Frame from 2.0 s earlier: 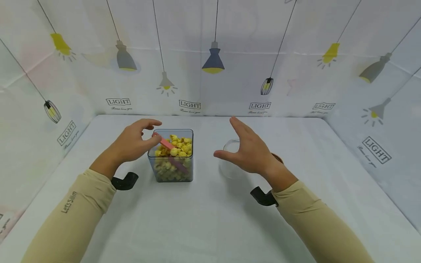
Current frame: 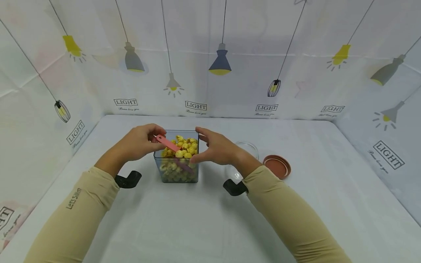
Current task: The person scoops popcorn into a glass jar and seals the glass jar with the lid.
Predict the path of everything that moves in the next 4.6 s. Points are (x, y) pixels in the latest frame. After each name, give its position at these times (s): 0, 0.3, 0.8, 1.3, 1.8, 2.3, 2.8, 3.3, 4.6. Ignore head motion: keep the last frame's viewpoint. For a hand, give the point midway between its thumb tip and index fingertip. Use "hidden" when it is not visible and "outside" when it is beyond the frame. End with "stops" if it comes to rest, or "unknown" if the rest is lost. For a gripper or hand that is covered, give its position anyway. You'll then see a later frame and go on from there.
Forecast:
pink plastic scoop: (176, 150) (175, 149) (171, 150) (168, 148) (165, 148) (163, 147) (160, 146) stops
left hand: (172, 141) (173, 143) (172, 143) (169, 142) (164, 141) (161, 140) (157, 140) (155, 139) (150, 135)

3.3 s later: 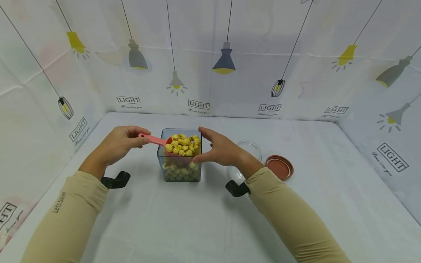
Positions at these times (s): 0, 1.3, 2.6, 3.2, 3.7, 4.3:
scoopful of yellow popcorn: (179, 145) (177, 142) (177, 144) (177, 144) (175, 141) (174, 138)

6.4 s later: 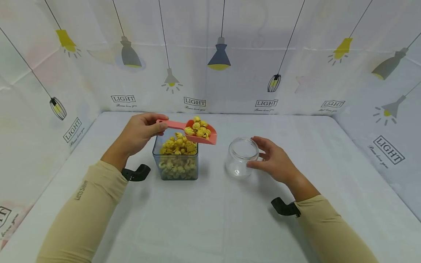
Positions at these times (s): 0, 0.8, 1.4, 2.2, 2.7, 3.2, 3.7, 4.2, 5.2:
pink plastic scoop: (193, 131) (211, 129) (221, 133) (224, 135) (226, 136) (226, 136) (225, 135) (221, 134) (194, 133)
scoopful of yellow popcorn: (198, 129) (217, 128) (228, 132) (232, 135) (241, 139) (238, 168) stops
left hand: (174, 123) (193, 121) (205, 123) (211, 125) (212, 125) (212, 124) (211, 124) (205, 123) (176, 123)
right hand: (254, 150) (253, 149) (253, 149) (253, 149) (253, 149) (254, 149) (253, 149) (253, 149) (245, 138)

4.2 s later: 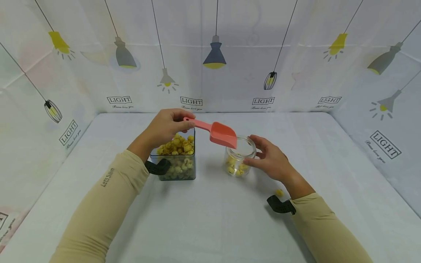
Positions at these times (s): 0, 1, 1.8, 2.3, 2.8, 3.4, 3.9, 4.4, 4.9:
pink plastic scoop: (217, 133) (190, 132) (167, 130) (157, 129) (150, 127) (149, 125) (155, 127) (157, 129) (160, 130)
left hand: (201, 122) (172, 123) (147, 122) (139, 120) (133, 114) (141, 111) (154, 114) (158, 114) (164, 117)
right hand: (250, 147) (242, 137) (202, 135) (193, 137) unknown

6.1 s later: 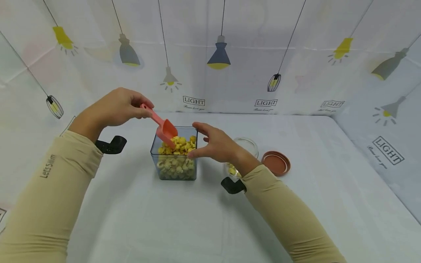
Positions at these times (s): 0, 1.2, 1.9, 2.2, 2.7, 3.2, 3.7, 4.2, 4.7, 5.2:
pink plastic scoop: (164, 130) (166, 138) (165, 139) (165, 140) (165, 140) (165, 139) (169, 138) (166, 138) (170, 139) (172, 143)
left hand: (160, 114) (160, 123) (157, 125) (156, 126) (156, 128) (155, 126) (164, 125) (155, 126) (162, 127) (164, 133)

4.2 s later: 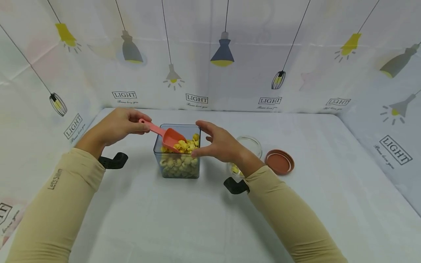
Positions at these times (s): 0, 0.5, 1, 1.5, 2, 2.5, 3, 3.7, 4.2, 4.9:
pink plastic scoop: (168, 137) (173, 137) stops
left hand: (158, 124) (165, 126) (167, 131) (165, 130) (164, 130) (163, 128) (163, 130) (165, 132) (166, 132) (160, 131)

